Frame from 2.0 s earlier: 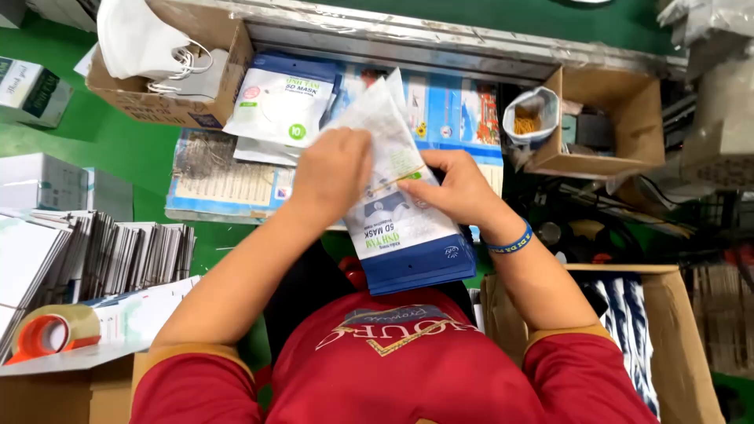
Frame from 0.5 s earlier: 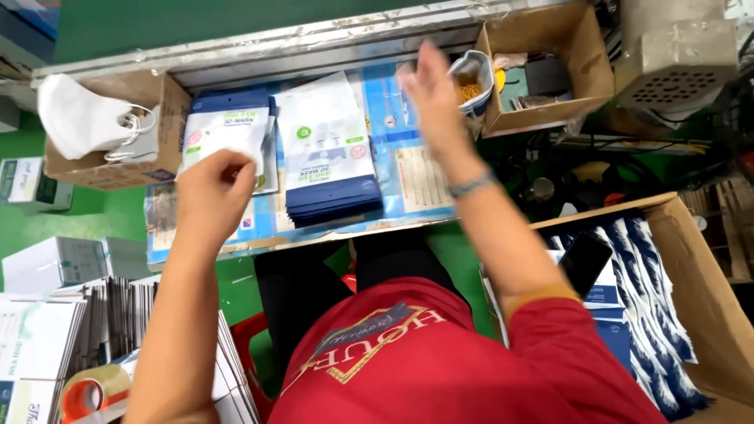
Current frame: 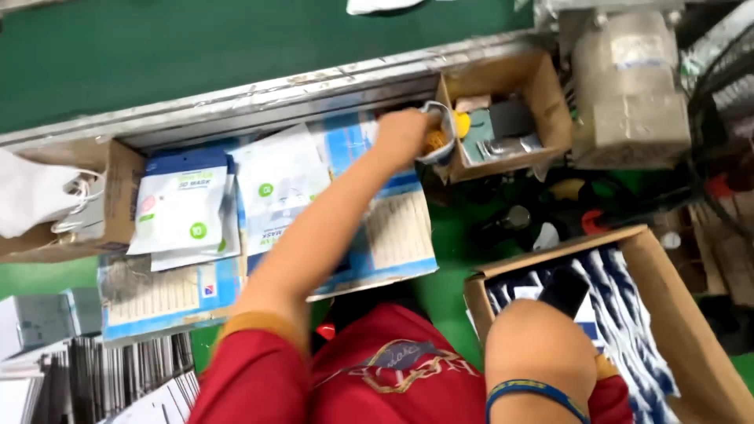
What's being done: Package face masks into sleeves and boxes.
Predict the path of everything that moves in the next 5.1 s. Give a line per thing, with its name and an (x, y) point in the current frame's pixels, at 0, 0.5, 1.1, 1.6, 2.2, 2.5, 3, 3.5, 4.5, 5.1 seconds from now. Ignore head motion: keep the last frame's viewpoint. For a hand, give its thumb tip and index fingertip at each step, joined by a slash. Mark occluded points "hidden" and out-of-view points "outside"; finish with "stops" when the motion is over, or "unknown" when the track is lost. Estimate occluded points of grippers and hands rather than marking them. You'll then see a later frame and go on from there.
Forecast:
stack of empty blue-and-white mask sleeves: (286, 194) (285, 193) (333, 199) (370, 179) stops
bunch of white face masks: (383, 5) (383, 5) (383, 5) (383, 5) outside outside outside (192, 291) (232, 311) (315, 316)
left hand: (419, 134)/(420, 133) (326, 217)/(322, 188) (313, 230)/(291, 197) (287, 239)/(276, 214) (322, 107)/(318, 84) outside (365, 10)/outside (257, 289)/(199, 244) (272, 301)/(268, 289) (359, 297)/(360, 270)

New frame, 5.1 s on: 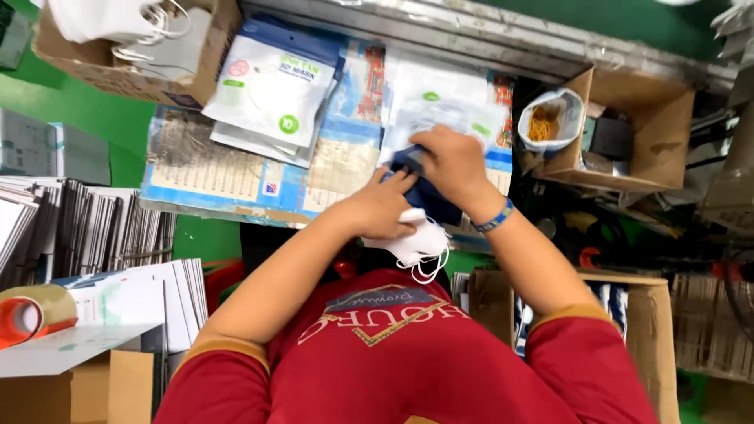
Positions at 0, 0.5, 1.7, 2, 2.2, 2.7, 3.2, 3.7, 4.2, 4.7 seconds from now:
bunch of white face masks: (412, 241) (378, 172) hidden hidden hidden hidden hidden hidden hidden hidden
blue-and-white mask sleeve: (434, 139) (454, 138) (389, 243) (381, 222) (362, 210) (269, 86) (237, 43) (270, 36) stops
left hand: (410, 233)/(408, 207) (388, 158)/(387, 149) (376, 226)/(368, 220) (334, 203)/(319, 196) (314, 180)/(294, 177) (296, 125)/(283, 82) (285, 156)/(281, 102) (287, 161)/(273, 129) outside outside
right hand: (427, 154)/(417, 140) (405, 171)/(404, 135) (406, 208)/(410, 208) (422, 169)/(427, 174) (409, 147)/(409, 153) (329, 91)/(332, 79) (331, 75)/(338, 53) outside outside outside

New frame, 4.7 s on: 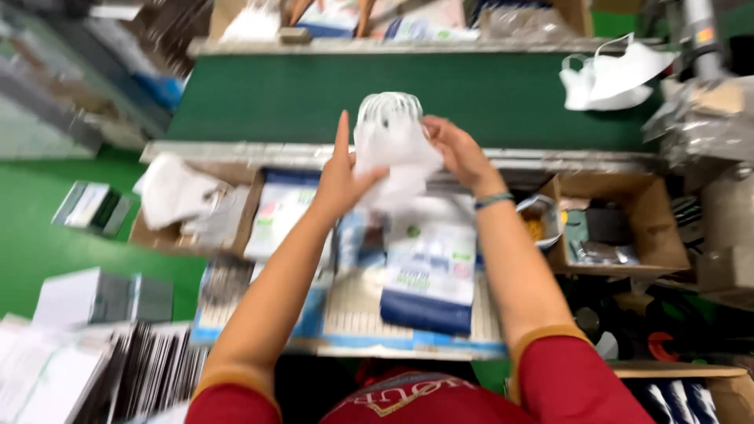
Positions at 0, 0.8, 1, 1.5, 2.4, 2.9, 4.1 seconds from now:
bunch of white face masks: (392, 147) (272, 352) (280, 343) (291, 363) (367, 344) (269, 367) hidden
blue-and-white mask sleeve: hidden hidden hidden (438, 271) (439, 267) (384, 273) (424, 388)
left hand: (383, 170)/(340, 114) (328, 331)/(318, 303) (328, 327)/(324, 312) (318, 356)/(325, 342) (399, 327)/(409, 315) (358, 297)/(359, 283) (401, 402)/(410, 390)
right hand: (440, 137)/(427, 132) (340, 334)/(337, 312) (345, 333)/(345, 307) (438, 308)/(435, 300) (448, 288)/(433, 282) (370, 313)/(357, 280) (401, 398)/(385, 359)

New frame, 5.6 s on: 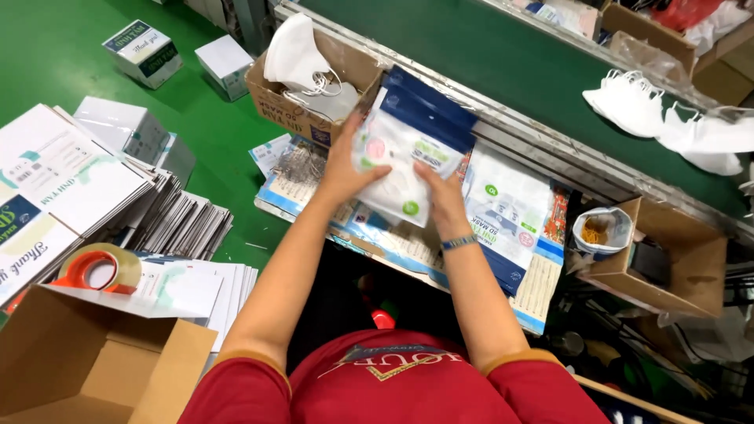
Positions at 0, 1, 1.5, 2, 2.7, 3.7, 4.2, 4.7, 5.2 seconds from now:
stack of filled mask sleeves: (410, 147) (296, 273) (76, 375) (118, 342) (125, 353) stops
bunch of white face masks: (627, 104) hidden hidden hidden hidden (636, 3) (667, 5) (524, 125) (396, 212)
left hand: (389, 170)/(362, 115) (275, 284)/(284, 239) (52, 380)/(66, 359) (107, 319)/(77, 300) (315, 228)/(312, 201) (488, 136)/(492, 108) (593, 43)/(582, 20) (471, 161)/(472, 102) (383, 224)/(382, 190)
right hand: (416, 167)/(421, 151) (363, 313)/(346, 229) (362, 348)/(336, 320) (385, 338)/(364, 311) (414, 335)/(400, 308) (554, 61)/(587, 51) (588, 60)/(604, 50) (494, 177)/(480, 153) (402, 226)/(404, 207)

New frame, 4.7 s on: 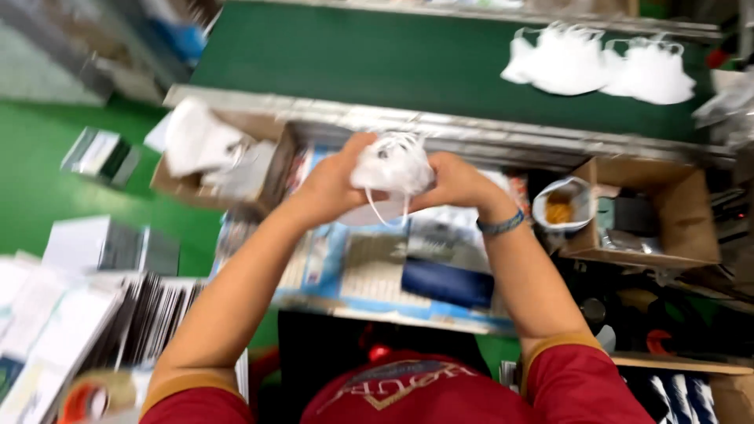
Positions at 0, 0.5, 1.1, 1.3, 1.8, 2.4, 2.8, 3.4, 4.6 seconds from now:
bunch of white face masks: (391, 171) (341, 256) (356, 274) (354, 269) (350, 269) (368, 307) (451, 345) (465, 360) hidden
blue-and-white mask sleeve: hidden hidden hidden hidden hidden hidden (480, 240) (471, 253) (425, 306)
left hand: (385, 197)/(375, 141) (334, 264)/(326, 232) (348, 280)/(341, 244) (348, 286)/(341, 248) (344, 267)/(336, 240) (341, 310)/(356, 281) (433, 330)/(446, 295) (461, 353)/(471, 331) (421, 329)/(434, 323)
right hand: (414, 206)/(399, 184) (351, 264)/(351, 244) (354, 279)/(358, 253) (350, 285)/(350, 255) (357, 273)/(356, 249) (391, 289)/(390, 268) (483, 283)/(485, 268) (484, 268)/(466, 244) (399, 369)/(380, 324)

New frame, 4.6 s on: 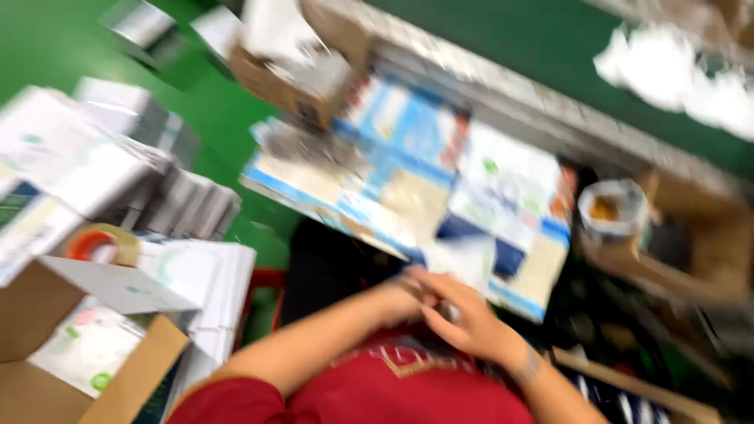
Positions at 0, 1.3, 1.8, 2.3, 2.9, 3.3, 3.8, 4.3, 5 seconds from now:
blue-and-white mask sleeve: (454, 269) (443, 207) (388, 141) (398, 157) stops
bunch of white face masks: (648, 65) (648, 65) (643, 40) (532, 28) (531, 55) (400, 215) (372, 233) (379, 251) (460, 326)
left hand: (438, 295)/(450, 293) (404, 154)/(407, 152) (393, 195)/(392, 163) (442, 136)/(434, 101) (495, 98)/(491, 57) (370, 233)/(371, 165) (373, 236)/(359, 186) (372, 245)/(372, 218) (431, 313)/(439, 299)
right hand: (428, 313)/(420, 267) (495, 196)/(497, 183) (593, 84)/(643, 66) (520, 66)/(535, 60) (548, 75)/(543, 67) (399, 243)/(401, 199) (378, 245)/(393, 215) (386, 253)/(399, 233) (492, 274)/(493, 263)

